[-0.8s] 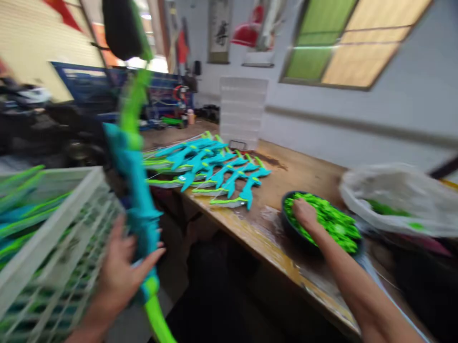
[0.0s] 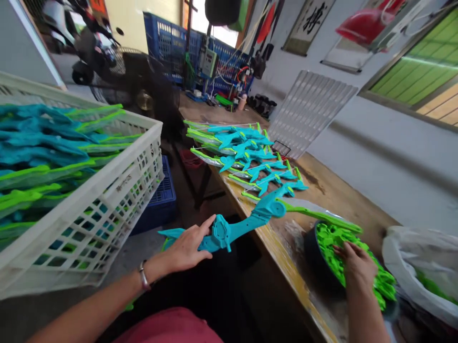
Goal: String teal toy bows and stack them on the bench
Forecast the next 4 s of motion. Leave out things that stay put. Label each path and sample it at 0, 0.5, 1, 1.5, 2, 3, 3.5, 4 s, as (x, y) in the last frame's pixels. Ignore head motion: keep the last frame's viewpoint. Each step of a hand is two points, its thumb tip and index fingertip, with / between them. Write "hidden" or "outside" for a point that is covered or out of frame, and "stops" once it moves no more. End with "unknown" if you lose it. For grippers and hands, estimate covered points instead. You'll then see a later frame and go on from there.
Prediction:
teal and green toy bow: (220, 234) (216, 253) stops
small green plastic cap: hidden (229, 253) (217, 249) (216, 247) (216, 246) (216, 248) (217, 248) (219, 253)
left hand: (207, 254)/(214, 215) (202, 272)/(214, 239) (204, 271)/(216, 240) (214, 247)/(213, 236) (211, 251)/(216, 245) (212, 252)/(217, 242) (215, 250)/(217, 245) (219, 249)/(215, 245)
right hand: (344, 234)/(346, 244) (233, 262)/(232, 260) (219, 256)/(216, 251) (218, 254)/(215, 253) (218, 252)/(217, 252) (217, 253)/(216, 253) (217, 254)/(216, 255) (218, 266)/(217, 252)

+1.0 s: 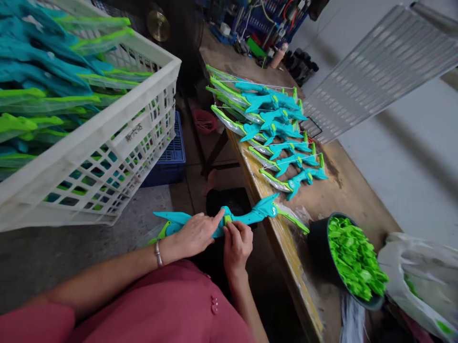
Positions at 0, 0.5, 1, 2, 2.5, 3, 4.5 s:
left hand: (211, 236)/(227, 211) (224, 217)/(222, 206) (220, 220)/(225, 215) (221, 221)/(226, 213) (224, 220)/(225, 215) (228, 219)/(224, 215) (232, 217)/(225, 217)

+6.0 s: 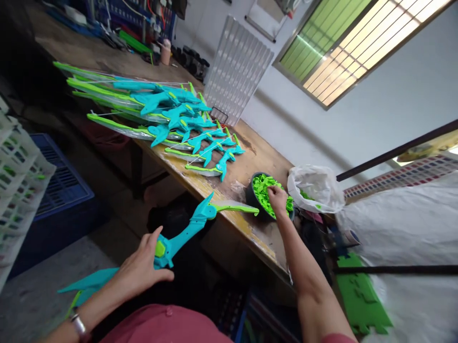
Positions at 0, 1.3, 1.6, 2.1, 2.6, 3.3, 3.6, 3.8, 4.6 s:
teal and green toy bow: (162, 252) (162, 220) (166, 239) (168, 240) (165, 243) (169, 241) (166, 241) (165, 245) (167, 255)
small green plastic cap: hidden (196, 204) (174, 231) (171, 243) (171, 245) (174, 241) (170, 242) (169, 246) (167, 260)
left hand: (168, 262)/(163, 231) (166, 234)/(165, 200) (172, 252)/(170, 221) (172, 251)/(171, 229) (174, 250)/(173, 231) (177, 243)/(178, 239) (174, 243)/(177, 237) (171, 243)/(175, 243) (174, 238)/(177, 233)
right hand: (264, 183)/(264, 185) (194, 209)/(197, 196) (173, 232)/(176, 226) (174, 238)/(176, 238) (175, 238)/(177, 237) (172, 238)/(178, 231) (169, 238)/(177, 231) (169, 241)/(178, 235) (281, 239)/(285, 243)

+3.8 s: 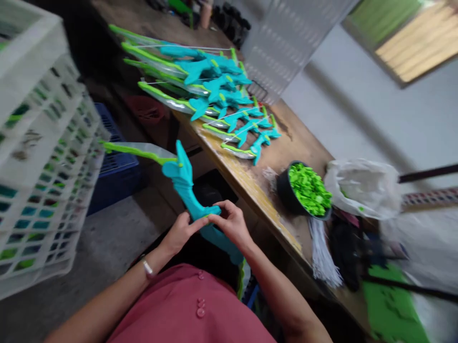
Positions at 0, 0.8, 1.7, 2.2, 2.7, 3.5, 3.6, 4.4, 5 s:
teal and green toy bow: (202, 216) (203, 226) (216, 244) (204, 249) (196, 255) (169, 215) (168, 215) (166, 219) (164, 221)
small green plastic cap: (205, 218) (203, 229) (215, 251) (203, 259) (197, 266) (167, 224) (166, 224) (163, 227) (162, 228)
white bowstring: hidden hidden (251, 209) (229, 223) (242, 218) (273, 226) (269, 231) (258, 202) (252, 227)
left hand: (208, 216)/(209, 216) (210, 213)/(212, 208) (219, 239)/(226, 224) (203, 252)/(219, 230) (194, 257)/(208, 236) (165, 206)/(164, 198) (164, 208)/(162, 198) (162, 213)/(159, 202) (159, 213)/(157, 203)
right hand: (207, 214)/(213, 210) (310, 234)/(313, 238) (246, 246)/(246, 253) (238, 219)/(226, 220) (284, 182)/(278, 179) (321, 219)/(318, 216) (305, 209)/(300, 208) (264, 193)/(259, 196) (259, 192)/(257, 188)

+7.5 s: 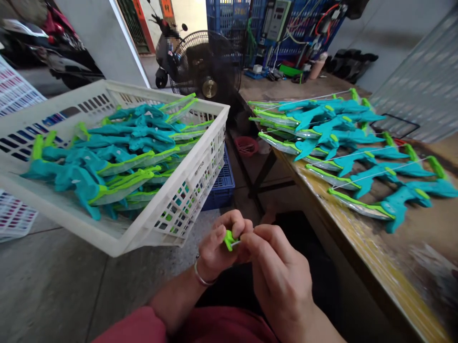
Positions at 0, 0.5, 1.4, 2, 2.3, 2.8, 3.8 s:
teal and green toy bow: (233, 250) (235, 250) (258, 282) (277, 321) (280, 325) stops
white bowstring: (237, 243) (239, 243) (263, 244) (278, 245) (269, 240) (260, 236) (268, 249)
left hand: (224, 225)/(233, 239) (226, 226)/(234, 239) (248, 217)/(251, 231) (260, 225)/(264, 232) (264, 230)/(261, 237) (262, 232)/(259, 242) (262, 232)/(257, 240)
right hand: (251, 241)/(238, 242) (253, 247)/(239, 242) (257, 241)/(245, 228) (302, 225)/(296, 229) (277, 234)/(272, 238) (264, 234)/(267, 239) (270, 234)/(264, 244)

